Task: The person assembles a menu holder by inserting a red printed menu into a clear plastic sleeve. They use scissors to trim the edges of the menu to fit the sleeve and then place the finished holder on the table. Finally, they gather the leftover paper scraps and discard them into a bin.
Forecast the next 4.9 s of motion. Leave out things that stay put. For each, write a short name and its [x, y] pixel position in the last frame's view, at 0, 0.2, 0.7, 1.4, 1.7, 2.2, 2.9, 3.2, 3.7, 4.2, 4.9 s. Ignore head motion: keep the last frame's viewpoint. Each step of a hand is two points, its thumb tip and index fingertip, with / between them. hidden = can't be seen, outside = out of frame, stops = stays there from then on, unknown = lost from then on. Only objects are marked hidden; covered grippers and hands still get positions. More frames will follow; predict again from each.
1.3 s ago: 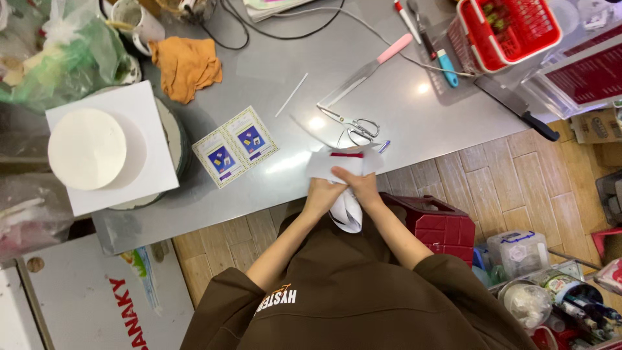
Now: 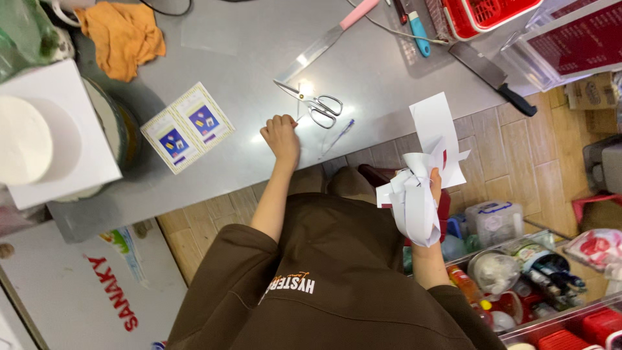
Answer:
bundle of white paper scraps: [420, 185] [452, 186] [486, 205] [522, 183] outside outside outside [614, 276] [519, 208] [438, 171] [439, 216]
thin white paper strip: [298, 105] [308, 110] [357, 122] [507, 188] outside outside [544, 204] [534, 194] hidden hidden [453, 241]
left hand: [293, 121]/[292, 122] [301, 127]/[300, 127] [344, 131]/[336, 132] [460, 90]/[461, 83] outside outside [565, 177]/[552, 186] [530, 185]/[533, 175] [484, 169]/[466, 171] [436, 192]/[451, 179] [436, 218]/[442, 210]
right hand: [438, 170]/[411, 165] [473, 173]/[441, 169] [505, 192]/[472, 191] [542, 176]/[514, 166] outside outside outside outside/[619, 258] [526, 198]/[515, 193] [444, 156]/[431, 161] [520, 286]/[509, 277]

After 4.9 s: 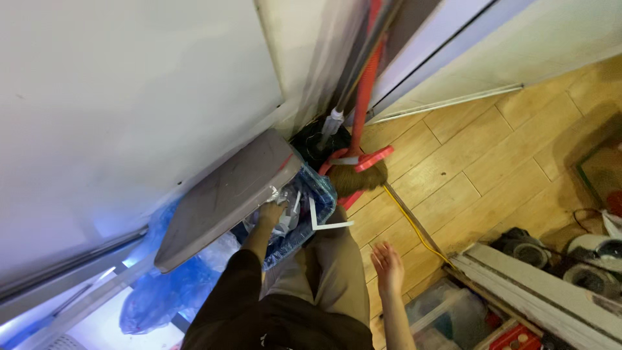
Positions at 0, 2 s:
right hand: [392, 244]/[384, 236] outside

